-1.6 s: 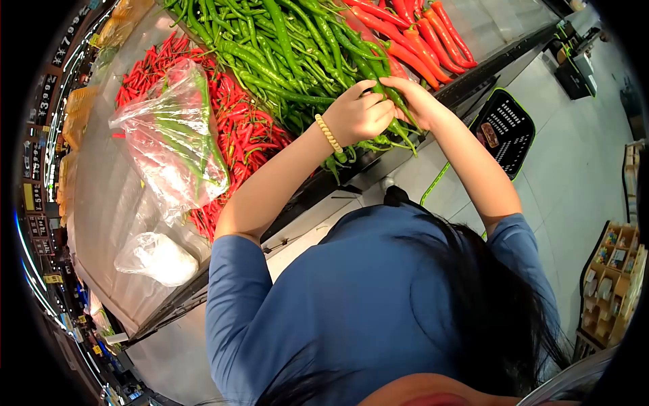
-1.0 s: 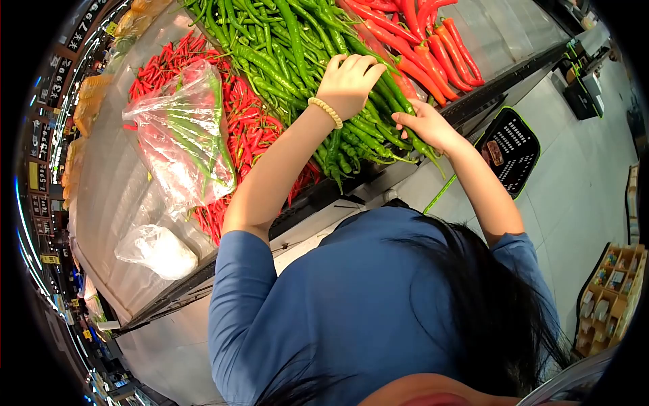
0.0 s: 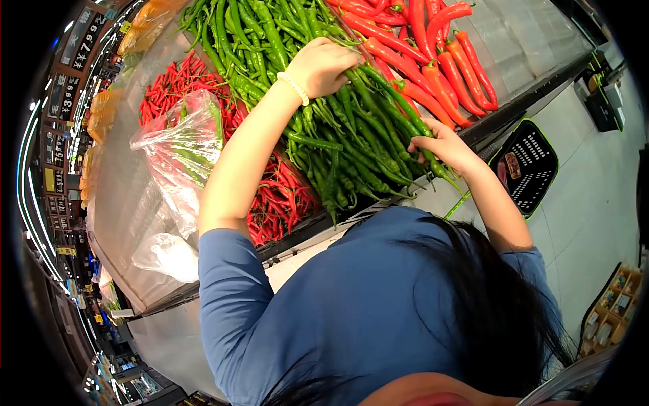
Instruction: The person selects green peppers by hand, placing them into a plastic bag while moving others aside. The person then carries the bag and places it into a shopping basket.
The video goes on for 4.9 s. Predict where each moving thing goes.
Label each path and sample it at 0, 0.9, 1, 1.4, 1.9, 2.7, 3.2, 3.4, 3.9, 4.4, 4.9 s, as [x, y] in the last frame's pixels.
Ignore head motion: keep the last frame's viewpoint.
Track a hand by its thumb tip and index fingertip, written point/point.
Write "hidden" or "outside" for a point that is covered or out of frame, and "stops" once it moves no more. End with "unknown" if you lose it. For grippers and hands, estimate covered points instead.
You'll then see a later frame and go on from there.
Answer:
clear plastic bag of green peppers: [182, 152] [182, 152] [182, 152] [182, 152] [182, 152] [195, 171] [181, 187] [185, 181] [189, 169] stops
bunch of long green peppers: [418, 130] [425, 118] [424, 118] [444, 87] [361, 109] [171, 75] [166, 158] hidden hidden hidden hidden
left hand: [340, 75]/[350, 69] [346, 85]/[360, 77] [344, 85]/[357, 75] [352, 84]/[366, 70] [323, 95]/[323, 80] [170, 146]/[160, 143] [151, 150]/[139, 153] [153, 145]/[142, 152] [191, 296]/[176, 296] [234, 331]/[203, 337] [334, 219]/[334, 198]
right hand: [413, 139]/[406, 130] [421, 128]/[408, 122] [419, 130]/[406, 120] [447, 115]/[432, 92] [379, 104]/[349, 98] [163, 26]/[168, 32] [151, 151]/[156, 151] [162, 125]/[168, 118] [385, 162]/[399, 163] [388, 179]/[405, 175] [399, 151]/[413, 141]

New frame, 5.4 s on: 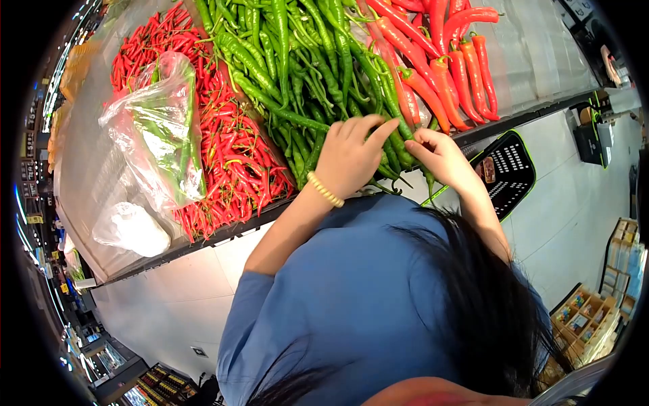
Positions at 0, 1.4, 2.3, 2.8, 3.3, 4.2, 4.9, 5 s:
handful of light green peppers: hidden [294, 113] [343, 102] [234, 64] hidden hidden hidden hidden
dark green pepper: hidden [416, 147] [396, 90] hidden hidden hidden hidden hidden
yellowish-green pepper: hidden [394, 138] [394, 138] [394, 138] [407, 133] [436, 123] [367, 92] [401, 95]
left hand: [376, 150]/[393, 124] [268, 84]/[289, 68] [341, 73]/[363, 88] [215, 6]/[226, 8] outside [364, 135]/[365, 98] [346, 90]/[350, 78] [379, 86]/[384, 75]
right hand: [407, 145]/[421, 154] [440, 169]/[432, 151] [361, 27]/[360, 36] [388, 101]/[394, 91] [386, 139]/[391, 106] [436, 144]/[437, 113] [420, 160]/[431, 164] [422, 161]/[432, 163]

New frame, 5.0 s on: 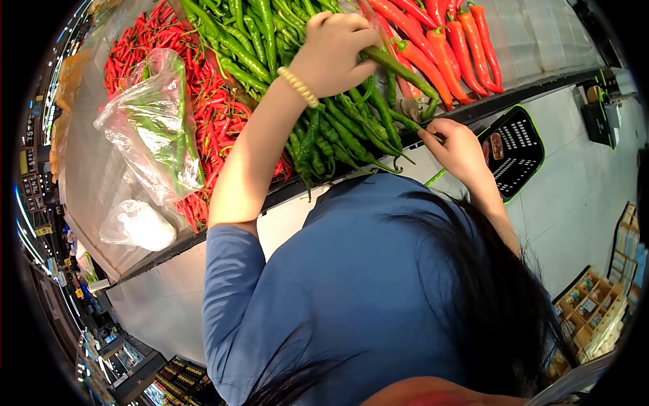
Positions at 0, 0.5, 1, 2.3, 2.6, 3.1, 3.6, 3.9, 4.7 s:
yellowish-green pepper: [393, 66] [395, 82] [383, 66] stops
long curved green pepper: [404, 120] [447, 120] [425, 106] [380, 41] [404, 44] [406, 55] [406, 58] [412, 43] [156, 73]
left hand: [370, 58]/[375, 46] [374, 61]/[384, 62] [409, 131]/[407, 112] [396, 142]/[384, 117] [388, 123]/[386, 108] [385, 113]/[382, 97] [393, 108]/[391, 93] [389, 94]/[391, 82] [118, 150]/[143, 108]
right hand: [423, 136]/[433, 138] [478, 132]/[483, 138] [431, 105]/[432, 93] [403, 86]/[391, 104] [400, 109]/[401, 84] [409, 127]/[412, 102] [401, 117]/[401, 100] [402, 94]/[400, 79] [379, 108]/[383, 71]

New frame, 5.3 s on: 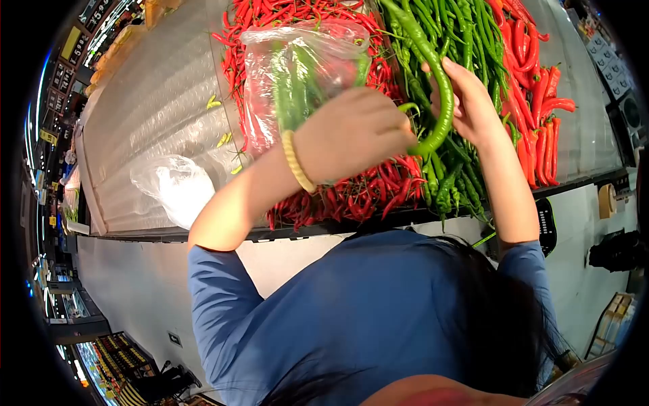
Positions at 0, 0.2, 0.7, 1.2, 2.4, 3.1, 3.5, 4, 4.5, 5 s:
clear plastic bag of green peppers: [299, 81] [299, 81] [300, 113] [298, 107] [293, 99] stops
long curved green pepper: [442, 81] [357, 47] [300, 19] hidden hidden hidden hidden hidden hidden hidden
left hand: [396, 155]/[411, 140] [347, 96]/[354, 80] [287, 48]/[287, 40] [263, 18]/[264, 13] [442, 185]/[450, 186] [487, 219]/[488, 202] [486, 204]/[494, 194] [490, 204]/[496, 201] [497, 193]/[504, 176] [475, 37]/outside
right hand: [441, 61]/[425, 73] [375, 41]/[375, 59] outside [370, 9]/[378, 15] [481, 205]/[484, 176] [495, 212]/[505, 207] [495, 214]/[503, 209] [503, 204]/[503, 195] [507, 197]/[507, 187] [518, 114]/[521, 102]

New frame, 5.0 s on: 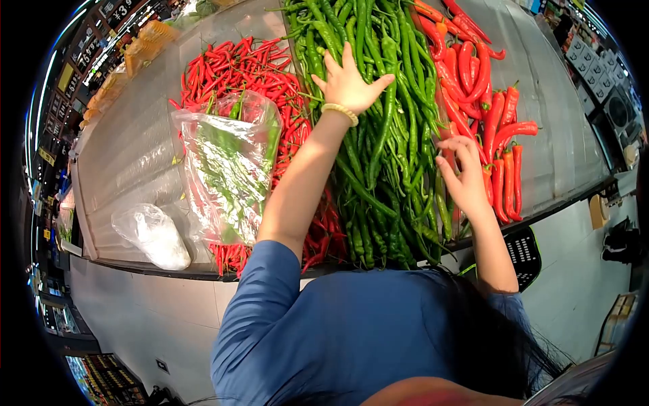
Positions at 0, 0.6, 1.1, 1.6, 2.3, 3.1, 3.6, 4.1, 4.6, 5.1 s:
left hand: [390, 79]/[341, 45] [405, 81]/[385, 49] [325, 69]/[319, 69] [338, 71]/[329, 67] [378, 79]/[352, 81] [339, 58]/[322, 61] [358, 80]/[369, 79] [360, 87]/[368, 80] [363, 117]/[372, 102] [369, 142]/[362, 112]
right hand: [440, 160]/[444, 145] [333, 48]/[334, 26] [332, 57]/[326, 40] [362, 49]/[357, 41] [375, 43]/[370, 37] [375, 42]/[371, 38] [374, 45]/[370, 39] [378, 56]/[372, 39] stops

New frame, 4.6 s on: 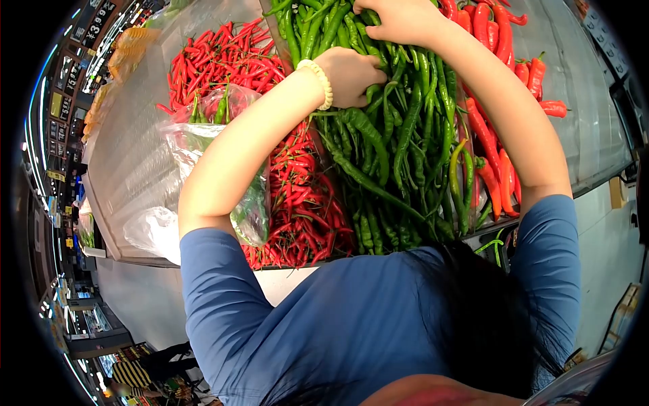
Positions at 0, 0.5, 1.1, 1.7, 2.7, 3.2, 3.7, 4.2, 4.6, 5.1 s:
clear plastic bag of green peppers: [201, 150] [201, 150] [201, 150] [201, 150] [201, 150] [201, 150] [201, 150] [220, 187] [186, 219] [180, 233]
pair of long green peppers: hidden hidden [217, 69] [326, 107] [338, 109] [199, 62] [269, 85] [216, 69] [200, 114] hidden
left hand: [363, 102]/[372, 82] [370, 133]/[360, 97] [269, 25]/[261, 45] [349, 100]/[348, 89] [328, 110]/[331, 93] [235, 60]/[232, 56] [255, 29]/[249, 7] [208, 152]/[194, 146] [180, 174]/[164, 173] [176, 171]/[161, 167]
right hand: [372, 29]/[363, 8] [374, 32]/[363, 9] [369, 33]/[359, 10] [367, 34]/[357, 14] [370, 35]/[358, 11] [361, 38]/[352, 21] [265, 130]/[261, 105] outside/[210, 6] [181, 98]/[188, 101] [200, 145]/[204, 140]

